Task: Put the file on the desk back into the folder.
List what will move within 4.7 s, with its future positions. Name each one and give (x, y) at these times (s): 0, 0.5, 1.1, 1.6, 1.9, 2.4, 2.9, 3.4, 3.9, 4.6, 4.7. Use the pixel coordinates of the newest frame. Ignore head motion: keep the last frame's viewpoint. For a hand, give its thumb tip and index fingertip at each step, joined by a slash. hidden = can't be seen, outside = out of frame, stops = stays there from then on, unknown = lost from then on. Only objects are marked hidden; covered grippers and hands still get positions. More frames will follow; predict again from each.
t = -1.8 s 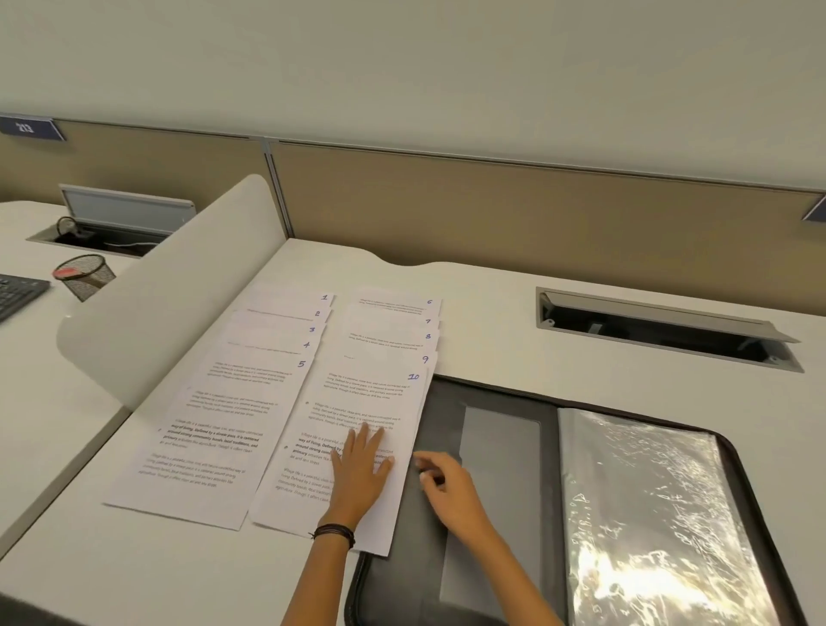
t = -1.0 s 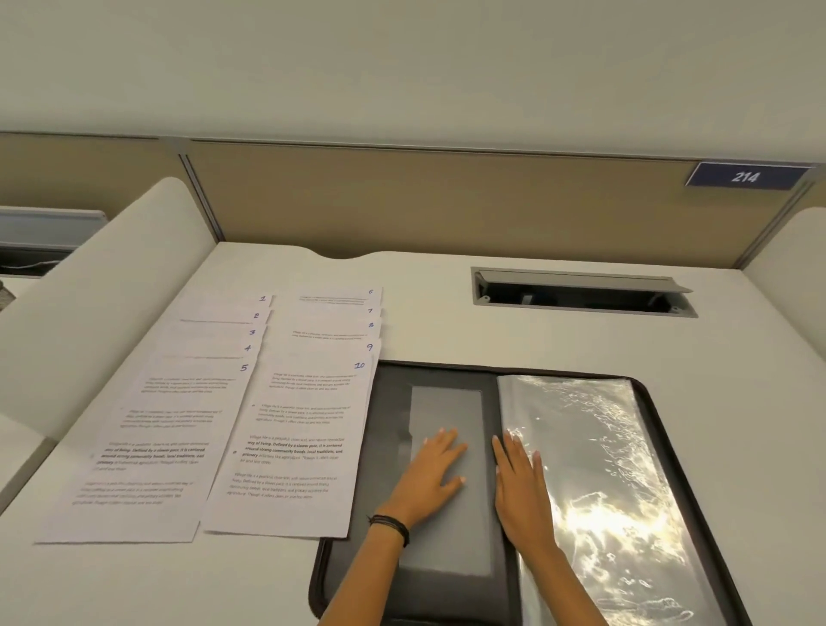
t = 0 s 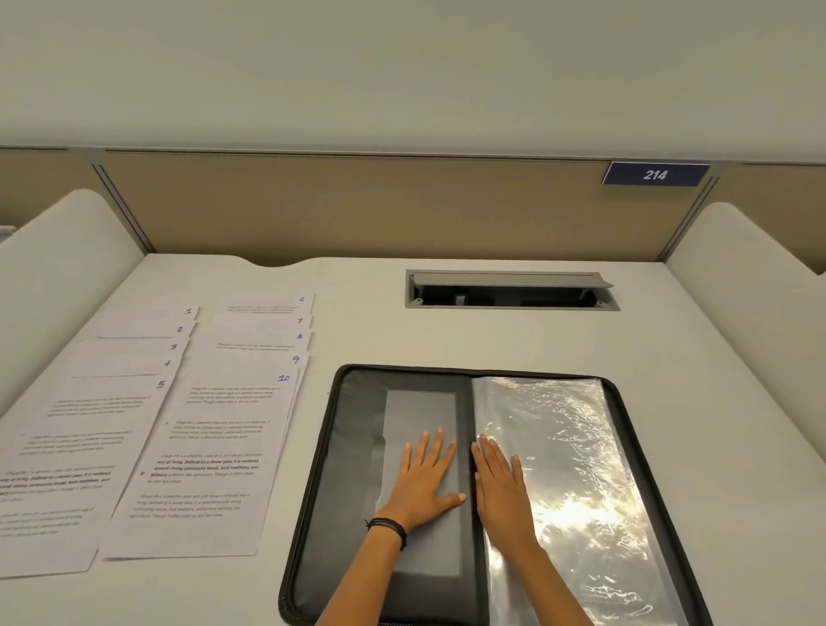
black zip folder with clear sleeves: (475, 484) (475, 485) (472, 476) (469, 448) (468, 430) (470, 429) (466, 428) (466, 428) (460, 427) (445, 429) (446, 428)
left hand: (476, 491)/(452, 432) (500, 491)/(468, 450) (526, 497)/(475, 448) (517, 467)/(481, 413) (512, 444)/(481, 397) (494, 457)/(481, 387) (494, 458)/(481, 386) (485, 455)/(480, 385) (478, 451)/(473, 395) (483, 448)/(458, 404) (483, 448)/(457, 406)
right hand: (485, 466)/(479, 433) (537, 448)/(520, 439) (593, 454)/(566, 428) (590, 453)/(574, 428) (584, 455)/(569, 443) (567, 465)/(560, 452) (584, 431)/(589, 407) (580, 422)/(610, 396) (584, 444)/(623, 430) (581, 491)/(610, 477) (585, 494)/(613, 479)

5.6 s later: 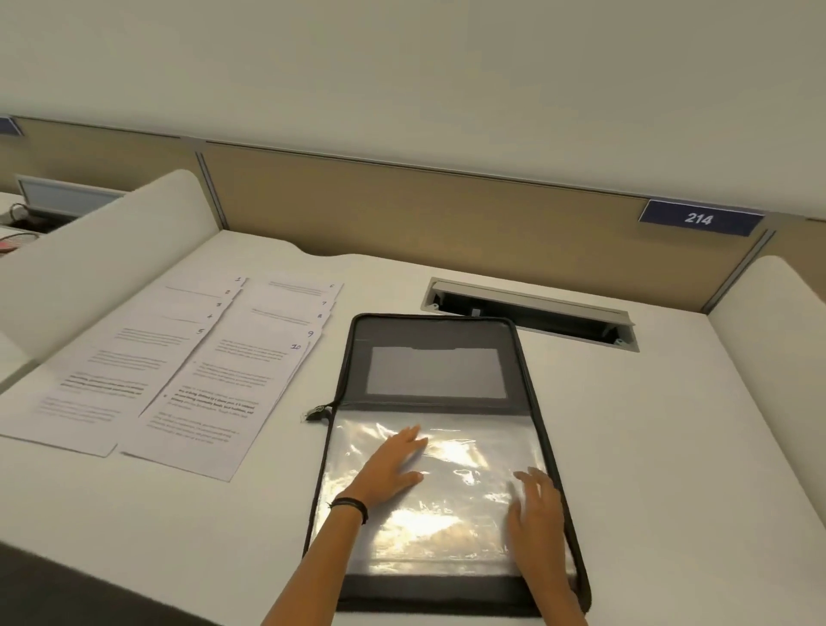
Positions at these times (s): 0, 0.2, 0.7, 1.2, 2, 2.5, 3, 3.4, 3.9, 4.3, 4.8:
black zip folder with clear sleeves: (439, 432) (470, 414) stops
printed sheet numbered 1: (206, 278) (206, 278) (206, 278) (206, 278) (206, 278) (202, 274) (191, 259) (181, 221) (162, 212) (153, 238) (217, 295)
left hand: (425, 472)/(424, 431) (417, 468)/(422, 436) (331, 411)/(346, 402) (221, 369)/(227, 357) (199, 341)/(198, 330) (200, 344)/(194, 327) (198, 346)/(196, 328) (193, 341)/(199, 334) (211, 320)/(212, 304) (191, 322)/(199, 320) (171, 350)/(176, 345)
right hand: (514, 503)/(513, 478) (487, 484)/(482, 463) (386, 442)/(376, 419) (308, 382)/(304, 365) (245, 297)/(240, 289) (236, 282)/(229, 276) (226, 251)/(219, 249) (214, 190)/(210, 187) (203, 184)/(201, 178) (209, 212)/(208, 200) (262, 286)/(245, 268)

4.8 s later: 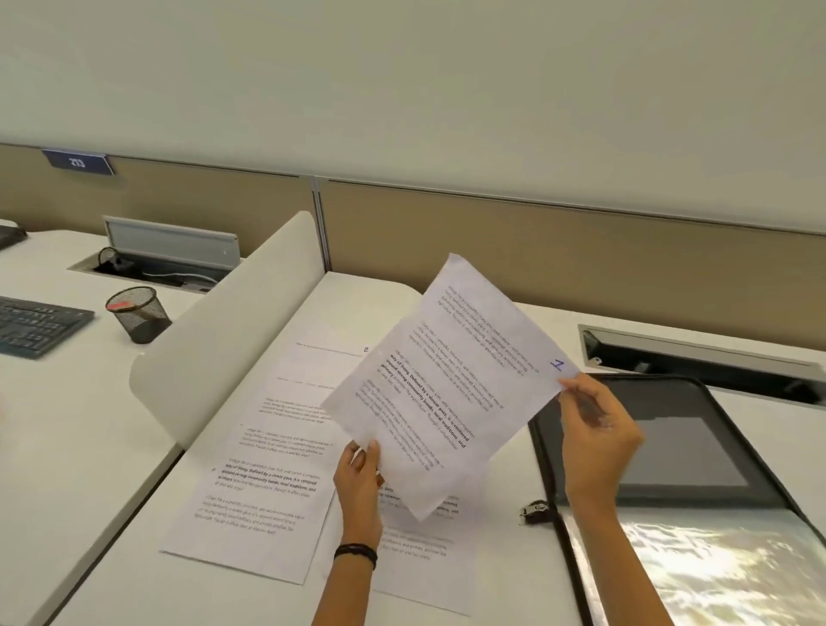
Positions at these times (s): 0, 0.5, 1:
printed sheet numbered 1: (445, 381) (517, 416) (633, 485)
left hand: (377, 442)/(373, 434) (432, 447)/(432, 439) (530, 465)/(527, 454)
right hand: (559, 387)/(564, 371) (703, 438)/(718, 434) (798, 512)/(818, 482)

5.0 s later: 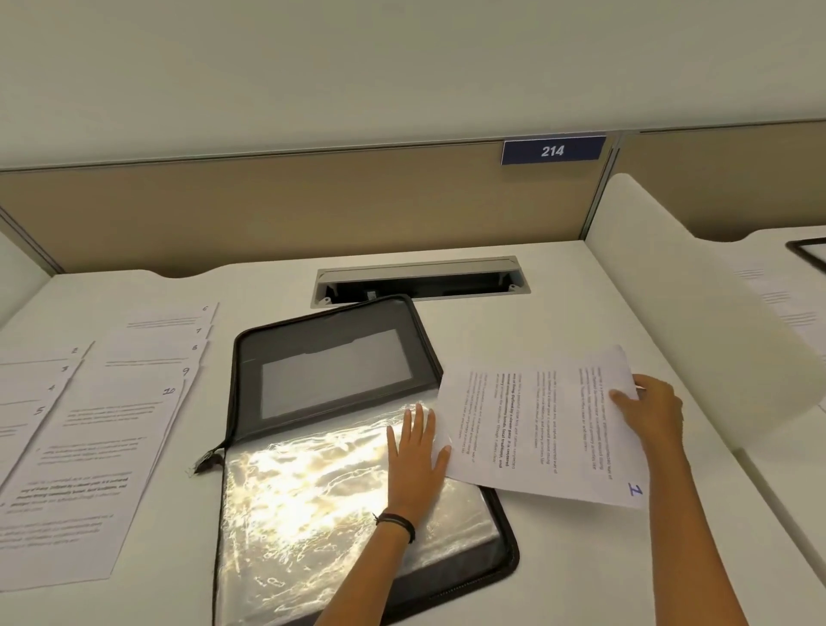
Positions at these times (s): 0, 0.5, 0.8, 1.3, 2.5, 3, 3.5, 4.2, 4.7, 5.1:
printed sheet numbered 1: (542, 428) (537, 450) (534, 449) (534, 452) (535, 461) (529, 452) (532, 455) (524, 454) (522, 445) (528, 448)
left hand: (447, 441)/(427, 410) (447, 445)/(428, 415) (435, 441)/(426, 415) (425, 423)/(422, 411) (432, 425)/(424, 413) (427, 421)/(422, 410) (426, 414)/(422, 408) (429, 413)/(426, 407) (432, 425)/(430, 407) (444, 440)/(435, 411)
right hand: (613, 390)/(621, 383) (475, 422)/(472, 392) (457, 437)/(459, 405) (456, 451)/(451, 418) (489, 385)/(481, 382) (476, 374)/(471, 377) (458, 379)/(465, 384) (451, 395)/(452, 400) (440, 381)/(438, 384) (532, 388)/(526, 378)

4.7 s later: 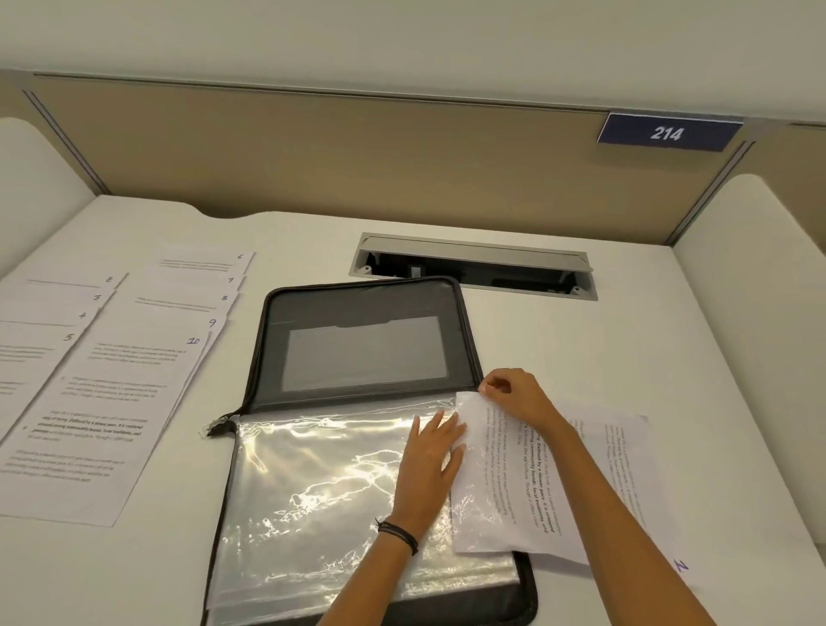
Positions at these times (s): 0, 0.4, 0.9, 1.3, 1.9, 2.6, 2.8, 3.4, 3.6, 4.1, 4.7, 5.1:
printed sheet numbered 1: (561, 481) (564, 482) (553, 480) (536, 473) (526, 469) (526, 471) (522, 471) (468, 471) (450, 469) (416, 470) (388, 475) (380, 480)
left hand: (464, 441)/(464, 416) (474, 458)/(468, 422) (480, 464)/(468, 423) (481, 468)/(470, 423) (481, 472)/(469, 425) (476, 475)/(463, 422) (468, 473)/(457, 436) (380, 437)/(367, 396) (312, 435)/(300, 408) (242, 455)/(241, 444) (235, 450)/(237, 443) (239, 446)/(225, 470)
right hand: (479, 387)/(476, 391) (584, 417)/(579, 404) (628, 448)/(657, 436) (609, 431)/(628, 415) (625, 446)/(621, 436) (621, 427)/(613, 432) (612, 429)/(606, 435) (552, 429)/(553, 443) (536, 430)/(535, 442) (498, 432)/(498, 441) (470, 439)/(470, 447) (471, 426)/(465, 432)

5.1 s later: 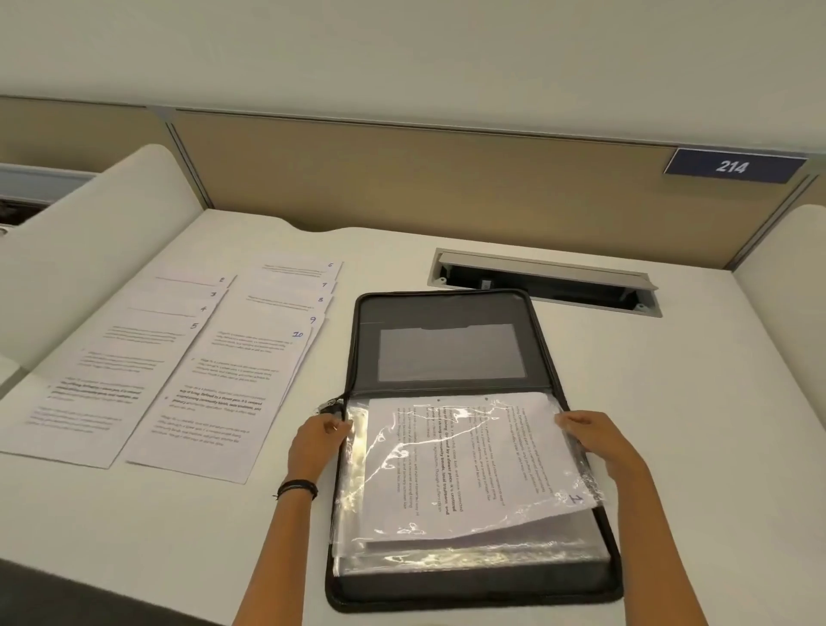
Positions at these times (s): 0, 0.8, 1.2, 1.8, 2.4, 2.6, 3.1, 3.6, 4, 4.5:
printed sheet numbered 1: (467, 465) (468, 415) (464, 358) (453, 345) stops
left hand: (348, 424)/(340, 442) (317, 358)/(354, 359) (372, 369)/(375, 361) (385, 415)/(387, 391) (386, 412)/(388, 396) (386, 412)/(390, 398) (360, 412)/(372, 393) (206, 375)/(210, 353) (176, 368)/(171, 346) (196, 324)/(190, 302)
right hand: (556, 419)/(549, 425) (606, 389)/(582, 400) (584, 404)/(581, 395) (484, 426)/(483, 412) (484, 440)/(487, 407) (485, 437)/(487, 406) (461, 414)/(462, 390) (361, 381)/(358, 362) (279, 345)/(278, 334) (230, 304)/(232, 297)

